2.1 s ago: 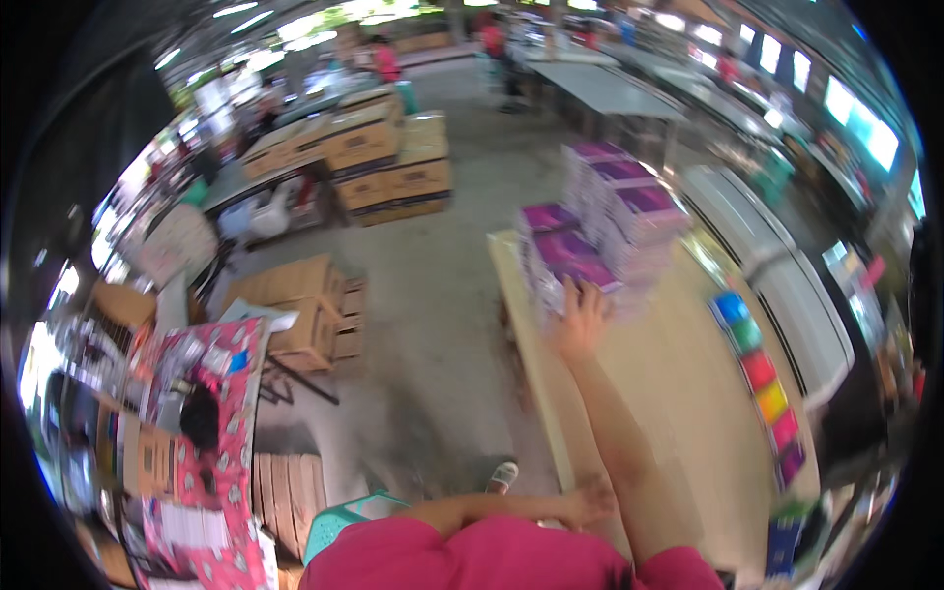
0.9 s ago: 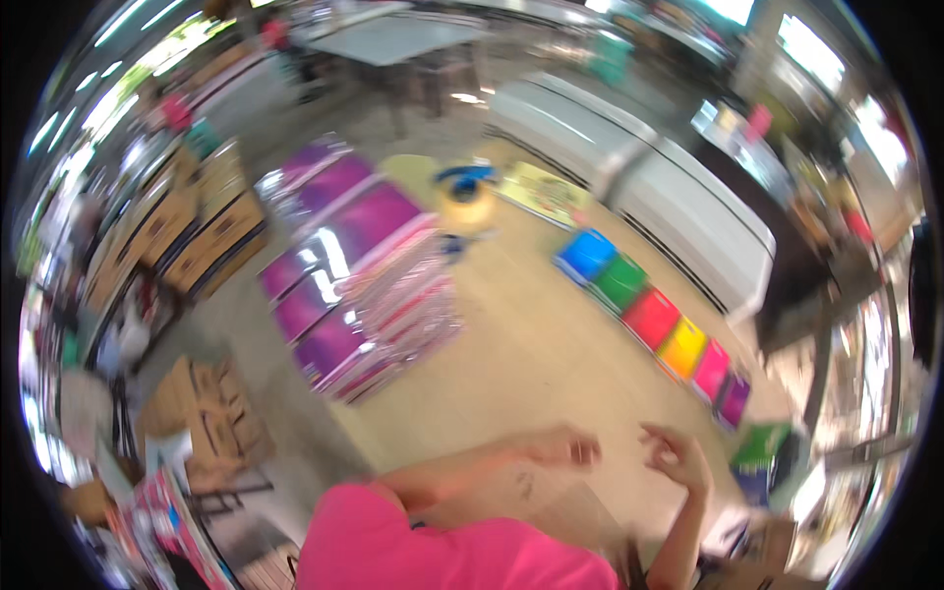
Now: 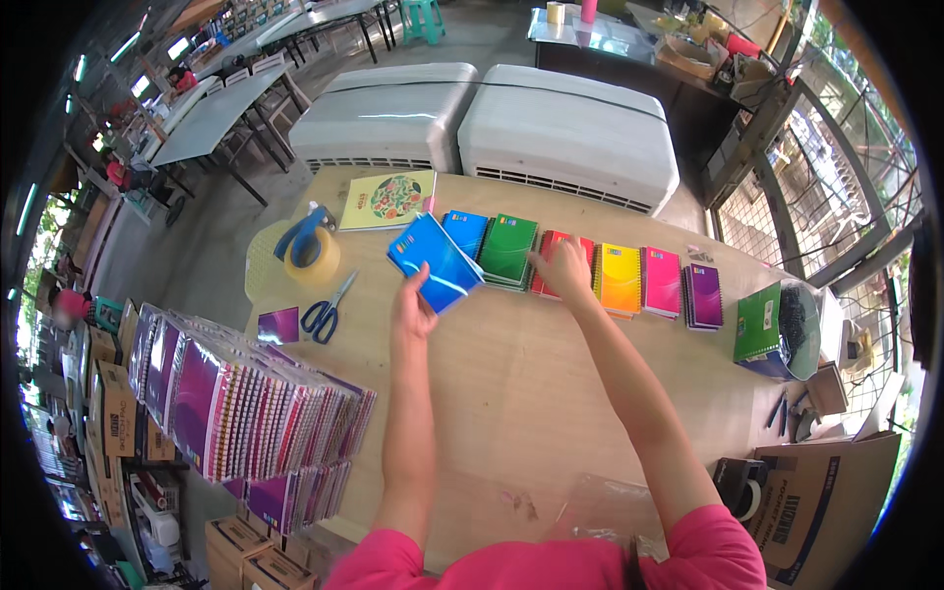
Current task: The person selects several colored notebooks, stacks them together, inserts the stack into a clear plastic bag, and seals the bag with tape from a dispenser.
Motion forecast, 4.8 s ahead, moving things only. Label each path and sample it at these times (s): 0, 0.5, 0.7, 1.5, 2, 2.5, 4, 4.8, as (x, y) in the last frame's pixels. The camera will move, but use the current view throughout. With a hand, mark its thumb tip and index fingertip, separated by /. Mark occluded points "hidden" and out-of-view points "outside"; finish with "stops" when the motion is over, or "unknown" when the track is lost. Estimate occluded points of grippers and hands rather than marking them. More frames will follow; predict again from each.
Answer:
stack of spiral notebooks with blue cover: (435, 263) (478, 318) (517, 377) (523, 346) (540, 342) (560, 379) (556, 363) (536, 379)
green spiral notebook: (507, 246) (518, 322) (508, 369) (497, 341) hidden hidden hidden hidden
red spiral notebook: (563, 263) (563, 263) (563, 263) (534, 316) (538, 335) hidden hidden hidden
yellow spiral notebook: (618, 277) (618, 277) (618, 277) (618, 277) (614, 275) (554, 378) hidden hidden
pink spiral notebook: (661, 280) (661, 280) (661, 280) (661, 280) (661, 280) (661, 280) (551, 355) hidden
yellow spiral notebook: hidden hidden hidden hidden hidden (617, 282) (606, 324) (528, 373)
left hand: (423, 262)/(432, 252) (447, 311)/(474, 301) (483, 351)/(507, 338) (495, 340)/(511, 326) (523, 333)/(529, 321) (543, 362)/(563, 355) (542, 348)/(551, 342) (522, 377)/(528, 363)
right hand: (529, 262)/(547, 254) (510, 309)/(499, 286) (479, 344)/(464, 330) (552, 299)/(572, 279) (631, 282)/(650, 271) (550, 334)/(540, 319) (632, 367)/(620, 344) (592, 279)/(602, 272)

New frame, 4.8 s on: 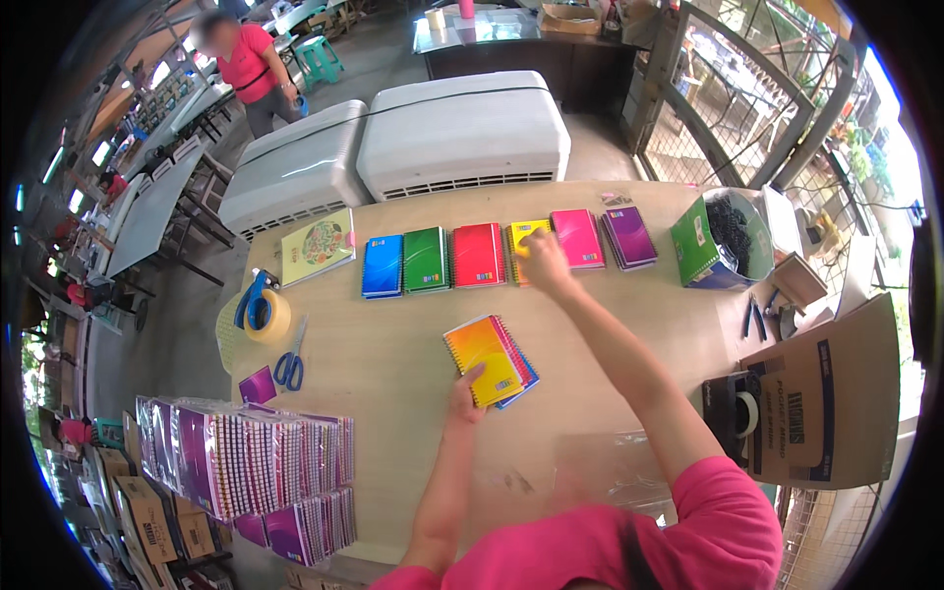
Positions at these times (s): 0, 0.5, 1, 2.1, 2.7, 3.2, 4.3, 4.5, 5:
stack of spiral notebooks with blue cover: (493, 363) (466, 358) (524, 374) (571, 421) (657, 537) (664, 466) (631, 484) (624, 476) (630, 476)
yellow spiral notebook: (482, 360) (456, 355) hidden hidden hidden hidden hidden hidden hidden
red spiral notebook: (478, 254) (502, 240) (516, 374) hidden hidden hidden hidden hidden hidden
purple spiral notebook: (630, 236) (630, 236) (630, 236) (571, 431) hidden hidden hidden hidden hidden
clear plastic wrapper: (612, 472) (612, 472) (612, 472) (612, 472) (612, 472) (610, 473) (650, 534) stops
left hand: (477, 365)/(482, 351) (451, 356)/(456, 342) (511, 374)/(519, 357) (534, 433)/(560, 409) (634, 566)/(671, 570) (593, 499)/(575, 447) (627, 493)/(606, 450) (624, 489)/(608, 448) (634, 501)/(592, 441)
right hand: (512, 256)/(521, 247) (507, 243)/(516, 228) (510, 328)/(498, 305) (574, 470)/(570, 437) (682, 503)/(643, 505) (667, 481)/(680, 433) (622, 522)/(672, 460) (632, 519)/(668, 452) (624, 512)/(649, 442)

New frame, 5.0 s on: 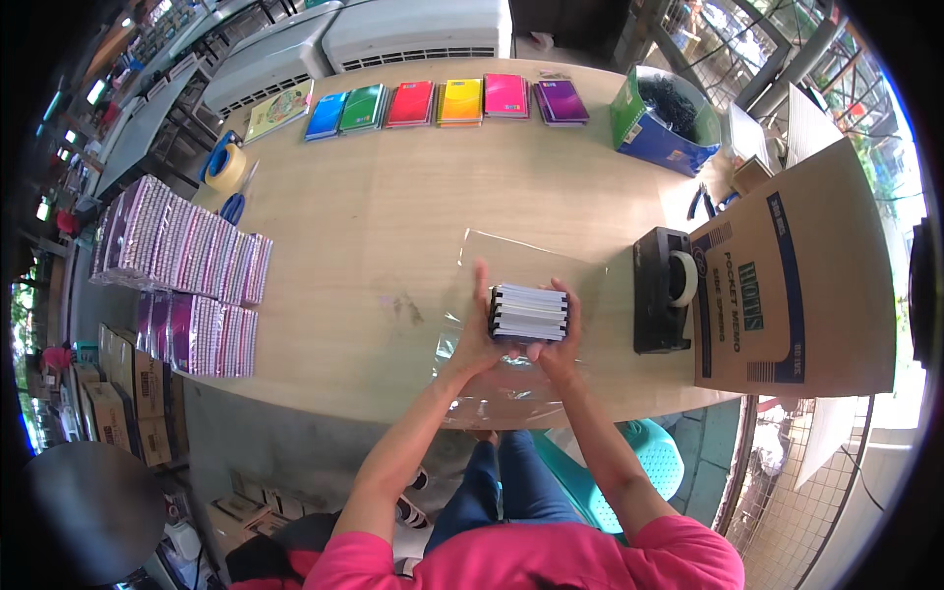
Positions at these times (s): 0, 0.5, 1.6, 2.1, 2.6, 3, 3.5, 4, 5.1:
stack of spiral notebooks with blue cover: (528, 314) (531, 317) (532, 320) (563, 294) (536, 321) stops
clear plastic wrapper: (519, 339) (519, 339) (519, 339) (511, 356) (493, 361) (488, 367) (523, 389) (568, 417) (560, 391)
left hand: (534, 351)/(488, 269) (528, 359)/(485, 326) (531, 341)/(507, 290) (512, 413)/(496, 367) (518, 411)/(494, 369) (517, 412)/(492, 370) (477, 422)/(481, 417) (497, 389)/(493, 379) (531, 376)/(538, 342)
right hand: (516, 357)/(557, 281) (519, 358)/(561, 286) (515, 345)/(555, 286) (557, 301)/(573, 272) (517, 327)/(518, 292) (515, 330)/(522, 294) (534, 423)/(526, 402) (576, 410)/(580, 396) (582, 312)/(589, 310)

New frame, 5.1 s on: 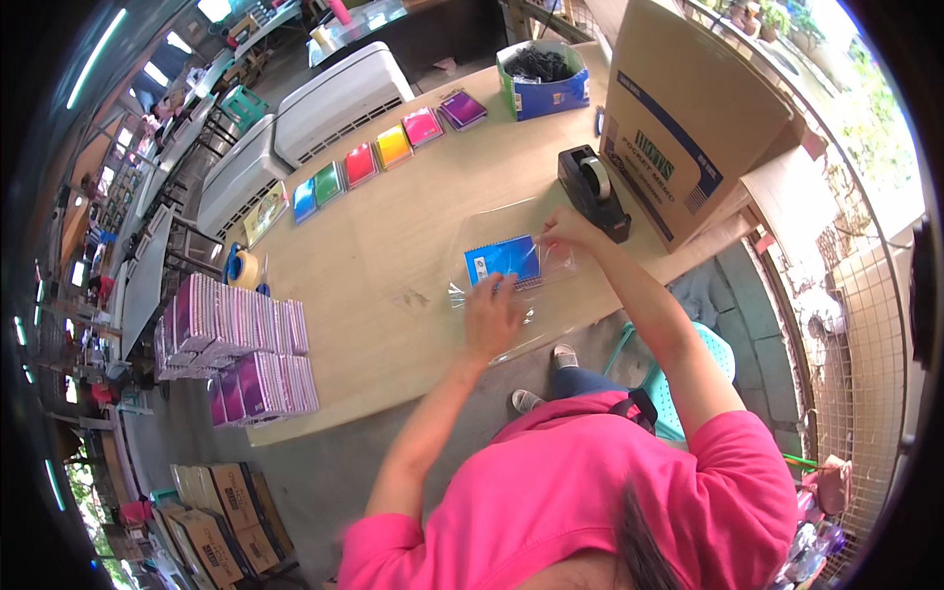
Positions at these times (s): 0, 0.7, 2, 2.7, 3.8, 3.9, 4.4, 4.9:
left hand: (513, 300)/(502, 270) (533, 325)/(517, 283) (534, 329)/(531, 291) (531, 329)/(529, 291) (509, 320)/(508, 284) (508, 319)/(508, 284) (513, 307)/(510, 271) (517, 303)/(505, 259)
right hand: (536, 243)/(542, 240) (481, 244)/(508, 250) (490, 227)/(487, 218) (489, 217)/(485, 214) (477, 273)/(478, 269) (481, 277)/(483, 272) (488, 271)/(492, 268) (493, 267)/(499, 268)

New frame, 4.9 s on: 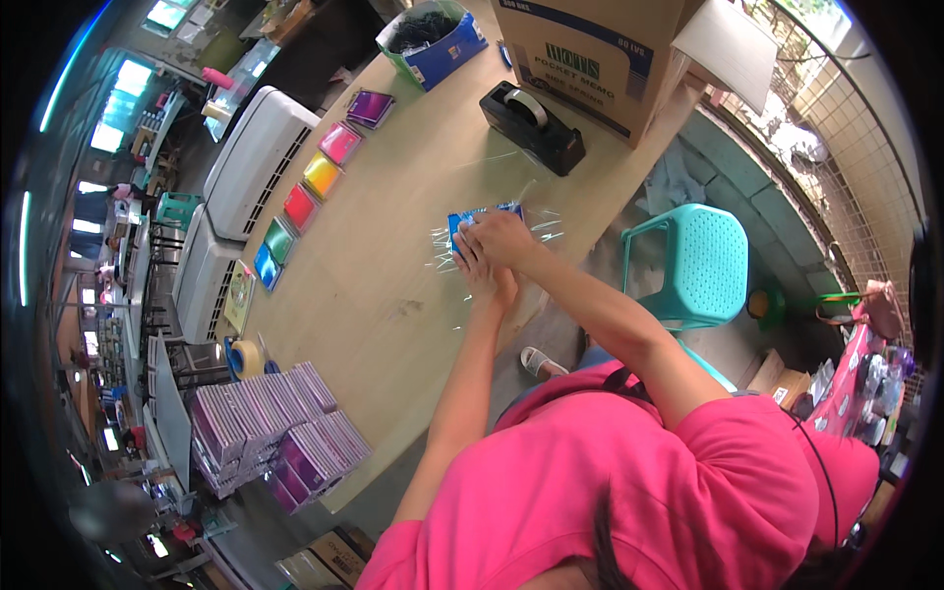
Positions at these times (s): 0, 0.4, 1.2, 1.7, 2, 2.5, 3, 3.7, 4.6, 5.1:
stack of spiral notebooks with blue cover: (484, 230) (480, 230) (483, 231) (488, 232) (490, 231) (488, 232) (482, 236) (489, 233) (491, 265) (502, 262)
clear plastic wrapper: (491, 240) (488, 240) (485, 242) (488, 238) (494, 235) (491, 235) (487, 238) (490, 238) (494, 267) (502, 263)
piece of clear tape: hidden hidden hidden hidden hidden (580, 154) (570, 160) (487, 229) hidden hidden
left hand: (509, 261)/(477, 226) (512, 265)/(481, 228) (471, 263)/(471, 231) (495, 276)/(509, 235) (493, 282)/(513, 234) (495, 282)/(512, 235) (502, 270)/(516, 230) (498, 274)/(513, 235) (522, 373)/(510, 340) (515, 313)/(508, 305)
right hand: (469, 238)/(475, 237) (480, 250)/(481, 241) (502, 258)/(488, 230) (532, 208)/(530, 177) (563, 128)/(567, 132) (578, 159)/(576, 161) (586, 157)/(583, 166) (491, 246)/(499, 224) (580, 309)/(570, 295) (517, 266)/(490, 218)

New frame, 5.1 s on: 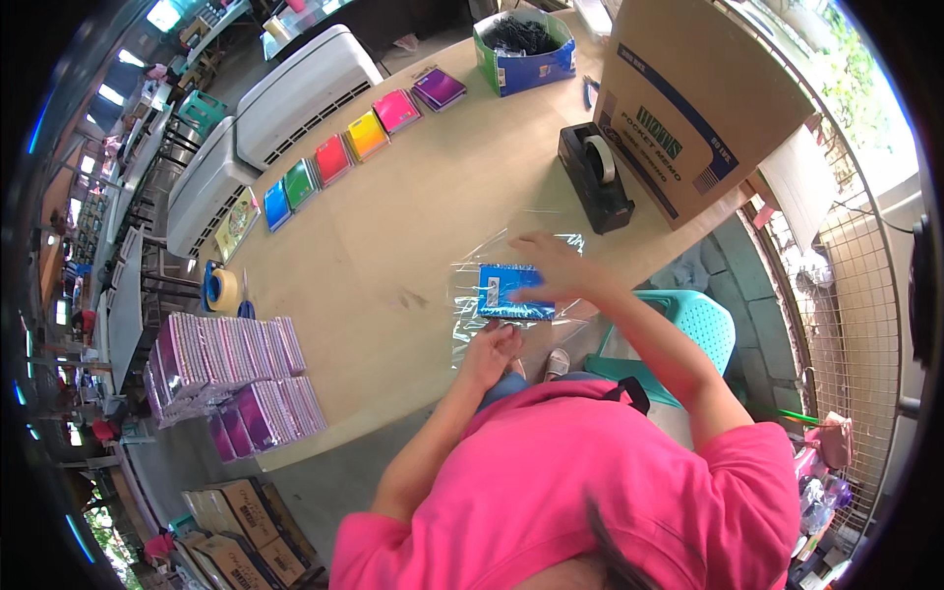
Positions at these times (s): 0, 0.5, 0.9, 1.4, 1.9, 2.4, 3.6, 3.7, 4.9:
stack of spiral notebooks with blue cover: (516, 292) (514, 273) (515, 278) (522, 268) (520, 266) (518, 267) (539, 267) (540, 267) (555, 267)
clear plastic wrapper: (516, 294) (514, 280) (517, 287) (524, 277) (522, 275) (523, 278) (540, 270) (540, 270) (555, 267)
left hand: (511, 343)/(506, 332) (521, 302)/(476, 264) (511, 324)/(508, 283) (502, 325)/(527, 286) (526, 289)/(511, 243) (524, 275)/(498, 234) (537, 274)/(530, 276) (536, 274)/(529, 276) (522, 296)/(512, 256)
right hand: (532, 303)/(521, 248) (526, 299)/(539, 248) (561, 275)/(554, 269) (524, 272)/(524, 208) (527, 276)/(526, 201) (526, 270)/(521, 203) (612, 226)/(609, 233) (611, 226)/(610, 233) (536, 299)/(584, 249)

